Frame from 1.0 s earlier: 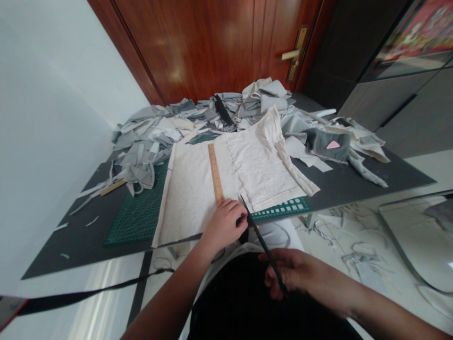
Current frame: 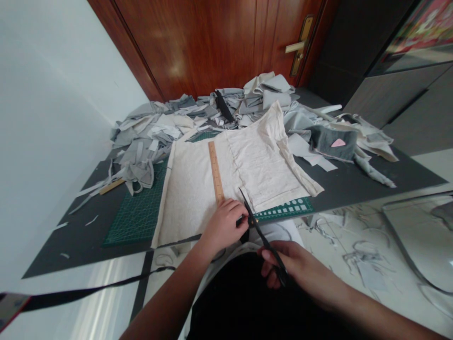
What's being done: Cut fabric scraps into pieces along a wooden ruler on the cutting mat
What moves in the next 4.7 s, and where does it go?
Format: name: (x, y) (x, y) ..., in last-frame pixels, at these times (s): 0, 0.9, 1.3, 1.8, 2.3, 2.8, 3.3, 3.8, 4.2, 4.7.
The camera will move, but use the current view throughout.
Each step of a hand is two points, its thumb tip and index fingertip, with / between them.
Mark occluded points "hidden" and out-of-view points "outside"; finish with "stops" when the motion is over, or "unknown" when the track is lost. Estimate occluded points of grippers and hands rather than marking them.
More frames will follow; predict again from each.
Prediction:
black scissors: (261, 235) (258, 230) (257, 228) (254, 221) (251, 216) (249, 212) (247, 207) (243, 199) (242, 196) (240, 191)
right hand: (259, 250)/(261, 264) (252, 241)/(260, 253) (251, 240)/(260, 251) (248, 228)/(256, 242) (246, 224)/(256, 238) (242, 220)/(251, 231) (241, 212)/(246, 225) (237, 205)/(246, 222) (234, 201)/(244, 217) (232, 195)/(242, 212)

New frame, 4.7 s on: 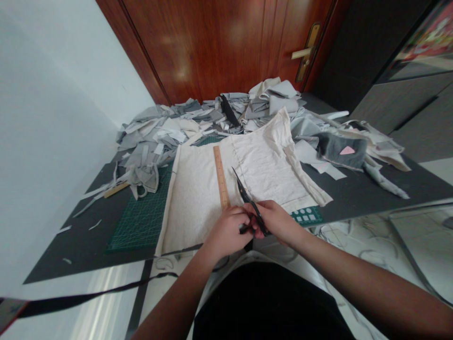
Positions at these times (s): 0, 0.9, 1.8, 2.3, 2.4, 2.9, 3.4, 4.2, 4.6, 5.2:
black scissors: (248, 199) (243, 190) (241, 182) (239, 178) (238, 178) (236, 173) (234, 167) (229, 157) (228, 155) (226, 152)
right hand: (241, 204)/(250, 221) (237, 193)/(245, 211) (234, 183)/(241, 197) (236, 180)/(239, 191) (235, 179)/(239, 190) (230, 174)/(236, 185) (227, 168)/(234, 179) (225, 159)/(229, 168) (223, 155)/(228, 164) (220, 150)/(224, 157)

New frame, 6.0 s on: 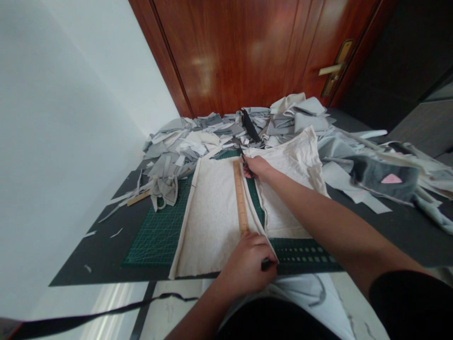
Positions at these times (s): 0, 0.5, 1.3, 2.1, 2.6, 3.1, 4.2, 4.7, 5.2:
black scissors: (243, 160) (243, 161) (243, 167) (257, 144) (320, 157) (369, 183) (377, 195) stops
wooden ruler: (240, 197) (240, 197) (240, 197) (240, 197) (240, 194) (219, 190) (149, 204) stops
rectangular cream fabric piece: (217, 213) (217, 214) (217, 213) (217, 213) (219, 209) (219, 209) (226, 204) (234, 145) (244, 59)
left hand: (273, 266)/(275, 268) (273, 267)/(275, 269) (273, 266)/(275, 269) (273, 265)/(275, 268) (254, 239)/(252, 228) (209, 215)/(217, 206) (231, 281)/(230, 232) (182, 142)/(179, 141) (81, 54)/(64, 40)
right hand: (239, 158)/(243, 164) (238, 160)/(242, 165) (239, 168)/(242, 171) (251, 150)/(254, 153) (322, 176)/(330, 182) (373, 200)/(377, 199) (262, 260)/(252, 257) (278, 58)/(303, 51) unknown

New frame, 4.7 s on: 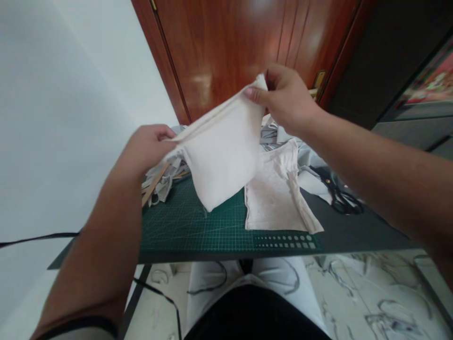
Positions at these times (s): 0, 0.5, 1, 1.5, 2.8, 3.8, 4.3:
rectangular cream fabric piece: (224, 151) (229, 87) (233, 232) (232, 222) (221, 217) (225, 177) (232, 172)
left hand: (178, 146)/(176, 144) (120, 90)/(109, 80) (198, 220)/(194, 225) (207, 188)/(205, 192) (197, 244)/(182, 244) (169, 166)/(171, 158) (164, 159)/(173, 157)
right hand: (246, 92)/(260, 90) (283, 10)/outside (251, 213)/(258, 212) (236, 182)/(237, 182) (243, 231)/(255, 223) (260, 143)/(263, 140) (283, 128)/(274, 134)

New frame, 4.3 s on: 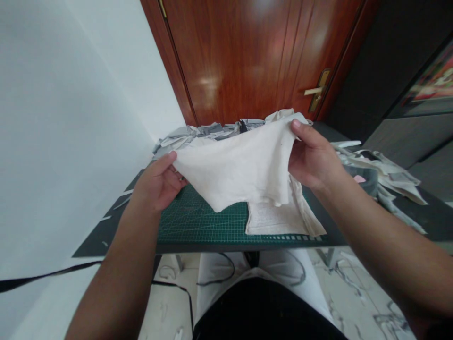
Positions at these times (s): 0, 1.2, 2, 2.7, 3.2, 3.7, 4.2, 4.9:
rectangular cream fabric piece: (239, 168) (232, 168) (216, 214) (220, 216) (216, 219) (223, 203) (218, 206) (231, 212)
left hand: (180, 153)/(187, 151) (186, 165)/(172, 141) (199, 206)/(196, 202) (196, 223)/(198, 215) (178, 251)/(199, 247) (205, 217)/(205, 216) (224, 189)/(215, 187) (231, 173)/(231, 180)
right hand: (291, 121)/(282, 128) (279, 143)/(295, 110) (246, 208)/(249, 209) (254, 211)/(249, 204) (236, 247)/(226, 233) (215, 221)/(209, 219) (226, 191)/(231, 194) (233, 191)/(235, 194)

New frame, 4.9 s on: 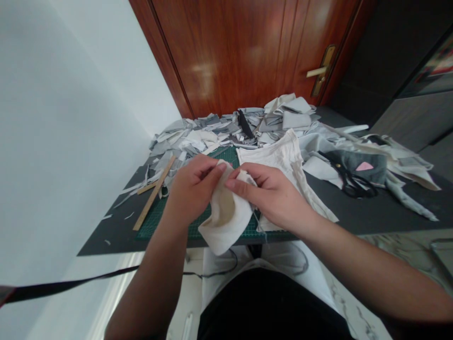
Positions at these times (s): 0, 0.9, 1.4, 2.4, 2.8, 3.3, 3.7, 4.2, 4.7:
rectangular cream fabric piece: (226, 210) (233, 216) (230, 218) (230, 198) (209, 186) (221, 191) (219, 196) (193, 155) (220, 208)
left hand: (226, 167)/(227, 174) (240, 197)/(238, 188) (225, 205)/(222, 197) (181, 207)/(173, 209) (158, 174)/(126, 178) (161, 194)/(160, 191) (156, 190)/(131, 192) (142, 160)/(132, 156) (190, 205)/(189, 210)
right hand: (227, 187)/(230, 190) (237, 191)/(235, 192) (229, 190)/(231, 188) (265, 139)/(257, 137) (251, 131)/(261, 129) (258, 142)/(265, 131) (264, 151)/(274, 135) (251, 132)/(251, 123) (246, 197)/(247, 197)

